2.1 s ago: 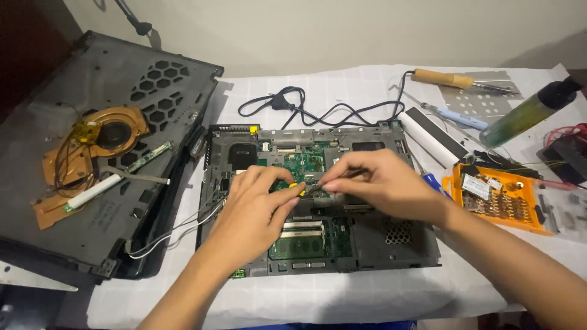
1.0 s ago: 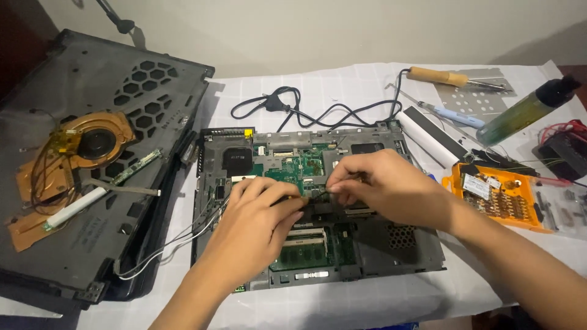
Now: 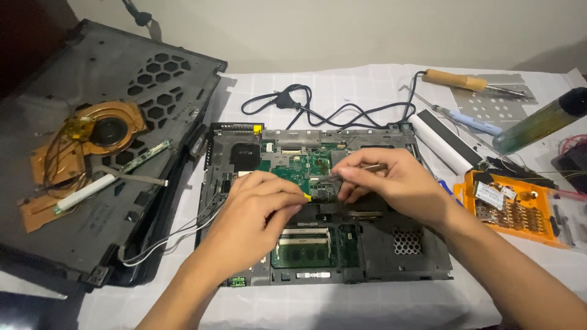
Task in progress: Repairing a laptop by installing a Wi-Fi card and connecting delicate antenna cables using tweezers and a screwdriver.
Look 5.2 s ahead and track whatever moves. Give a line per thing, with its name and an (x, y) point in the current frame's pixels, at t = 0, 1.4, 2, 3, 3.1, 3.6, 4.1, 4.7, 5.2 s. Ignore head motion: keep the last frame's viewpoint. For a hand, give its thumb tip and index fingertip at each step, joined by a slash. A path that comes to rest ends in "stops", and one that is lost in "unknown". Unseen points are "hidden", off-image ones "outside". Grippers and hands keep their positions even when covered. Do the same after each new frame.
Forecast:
metal tweezers: (353, 172) (367, 152) (368, 151) (365, 156) (366, 156) (368, 166) (382, 149) (371, 160) (113, 143)
narrow green circuit strip with white sleeve: (112, 178) (115, 179) (14, 117) hidden hidden hidden hidden hidden hidden
small yellow-taped circuit card with black cable: (79, 127) (79, 127) (79, 127) (86, 119) (88, 121) (90, 133) (113, 106) (56, 50) outside
left hand: (295, 207)/(306, 206) (70, 224)/(62, 203) outside (59, 131)/(70, 115) (63, 127)/(78, 120) (80, 143)/(81, 125) (83, 112)/(70, 76) (19, 30)/outside outside
right hand: (341, 172)/(334, 179) (368, 144)/(354, 159) (365, 143)/(352, 156) (365, 144)/(353, 156) (362, 149)/(352, 163) (365, 150)/(356, 173) (381, 135)/(354, 149) (364, 149)/(338, 158) (64, 160)/(52, 137)

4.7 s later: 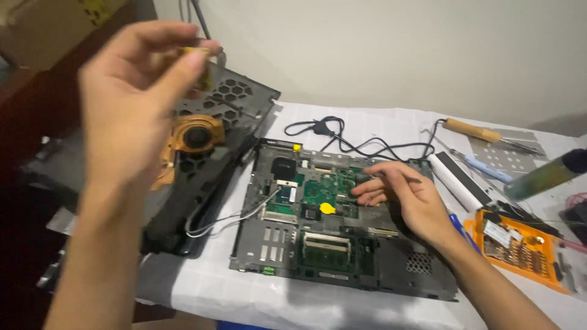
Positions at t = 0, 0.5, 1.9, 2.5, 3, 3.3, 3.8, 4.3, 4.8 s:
metal tweezers: (394, 178) (204, 136) (168, 79) (277, 119) (380, 157) (380, 164) (392, 154) (392, 172) (388, 180)
small yellow-taped circuit card with black cable: (195, 69) (68, 79) (55, 95) (234, 144) (344, 146) (353, 159) (346, 168) (333, 165) (322, 168)
left hand: (204, 59)/(195, 35) (131, 87)/(126, 60) (97, 101)/(93, 88) (250, 170)/(259, 130) (338, 165)/(355, 138) (346, 177)/(363, 145) (342, 184)/(347, 158) (325, 171)/(332, 156) (313, 165)/(320, 157)
right hand: (390, 168)/(366, 174) (170, 142)/(164, 125) (195, 112)/(157, 105) (295, 131)/(287, 143) (405, 129)/(357, 156) (403, 137)/(356, 149) (422, 132)/(375, 134) (416, 140)/(366, 157) (405, 146)/(362, 164)

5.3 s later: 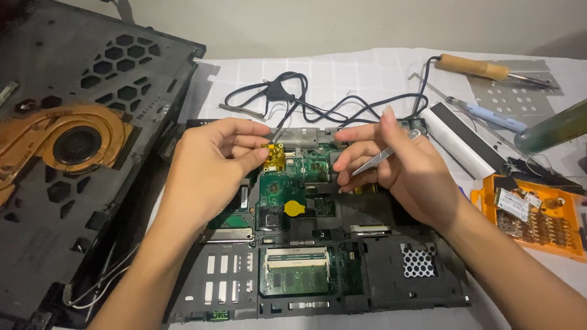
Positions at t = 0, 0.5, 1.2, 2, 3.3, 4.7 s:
metal tweezers: (378, 159) (388, 155) (384, 170) (384, 172) (394, 106) hidden
small yellow-taped circuit card with black cable: (273, 158) (272, 135) (299, 142) (328, 161) (387, 100) (474, 42)
black power cord with plug: (277, 92) (277, 92) (277, 92) (277, 92) (277, 92) (264, 78)
left hand: (265, 152)/(269, 135) (260, 137)/(259, 107) (289, 144)/(289, 128) (326, 180)/(311, 118) (297, 184)/(333, 146) (333, 131)/(339, 77)
right hand: (385, 113)/(335, 141) (374, 124)/(336, 139) (349, 155)/(325, 159) (347, 157)/(333, 165) (368, 83)/(365, 87) (445, 36)/outside

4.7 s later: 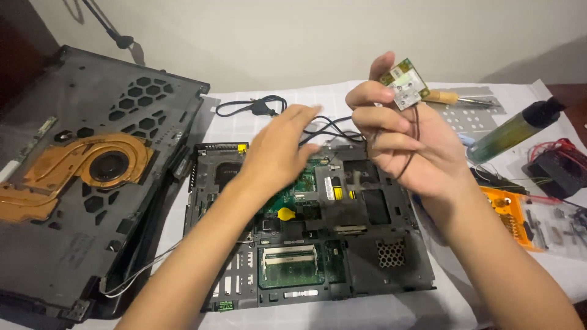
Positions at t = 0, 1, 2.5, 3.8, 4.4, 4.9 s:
metal tweezers: hidden (334, 183) (366, 160) (356, 194) (355, 193) (366, 180)
small yellow-taped circuit card with black cable: (405, 84) (340, 153) (326, 162) (284, 177) (287, 177) (288, 178)
left hand: (317, 148)/(320, 106) (309, 149)/(311, 128) (327, 177)/(330, 141) (278, 193)/(288, 173) (284, 191)/(289, 176) (275, 188)/(287, 183)
right hand: (387, 79)/(389, 59) (326, 153)/(319, 149) (331, 154)/(316, 135) (321, 216)/(306, 231) (320, 215)/(309, 233) (328, 181)/(313, 209)

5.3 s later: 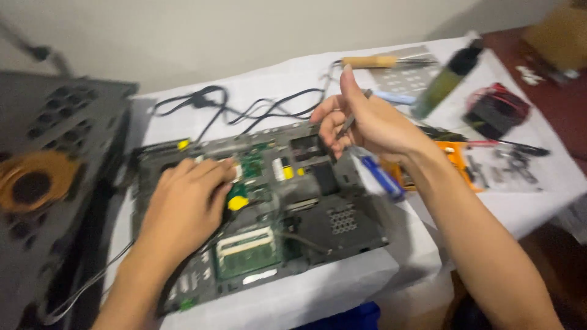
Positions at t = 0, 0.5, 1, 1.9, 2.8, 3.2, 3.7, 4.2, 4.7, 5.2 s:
metal tweezers: (353, 117) hidden hidden hidden hidden (478, 115) (486, 113) (491, 115) (488, 115) (492, 100)
small yellow-taped circuit card with black cable: (235, 171) (242, 167) (214, 182) (182, 202) (188, 199) (199, 192) (215, 181) (239, 166) stops
Wi-Fi card with white label: (409, 152) (420, 150) hidden hidden hidden (458, 135) stops
small black plastic piece: hidden (404, 146) (404, 146) (404, 146) (406, 155) (415, 131) (425, 131) (431, 129) (428, 135) (427, 113)
left hand: (227, 188)/(233, 187) (231, 176)/(240, 163) (203, 195)/(212, 177) (167, 210)/(177, 193) (179, 216)/(189, 193) (188, 206)/(198, 184) (333, 184)/(340, 159) (431, 123)/(436, 120) (405, 138)/(419, 144) (415, 132)/(426, 129)
right hand: (347, 69)/(313, 124) (435, 141)/(424, 150) (470, 147)/(457, 141) (441, 143)/(416, 133) (425, 159)/(420, 152) (427, 127)/(417, 136) (429, 128)/(485, 133) (432, 128)/(456, 148) (432, 134)/(477, 143) (441, 108)/(430, 127)

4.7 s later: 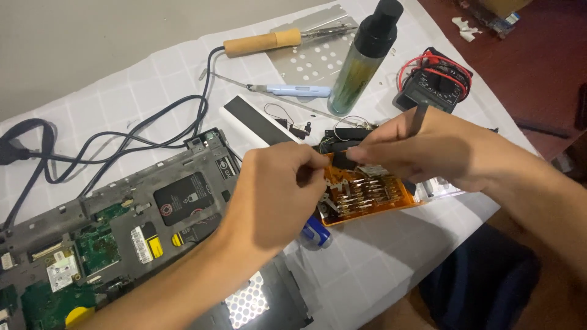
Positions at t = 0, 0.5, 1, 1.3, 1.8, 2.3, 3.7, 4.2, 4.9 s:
metal tweezers: (415, 124) (415, 104) (410, 106) (408, 107) (404, 109) (355, 131) hidden hidden (197, 307)
small black plastic piece: (343, 158) (336, 128) (335, 142) (335, 142) hidden hidden hidden hidden hidden
white and black rectangular bar: (257, 124) (257, 124) (257, 124) (257, 124) (257, 124) (257, 124) (210, 140) (176, 167) (176, 167)
left hand: (311, 170)/(331, 174) (321, 162)/(338, 150) (279, 163)/(290, 166) (290, 164)/(304, 162) (307, 186)/(327, 182) (305, 162)/(319, 175) (244, 208)/(252, 203) outside outside
right hand: (348, 156)/(405, 166) (349, 123)/(343, 146) (355, 185)/(323, 173) (357, 193)/(331, 159) (378, 123)/(363, 104) (370, 140)/(362, 126) (288, 184)/(282, 162) (14, 282)/(26, 254) (30, 284)/(35, 257)

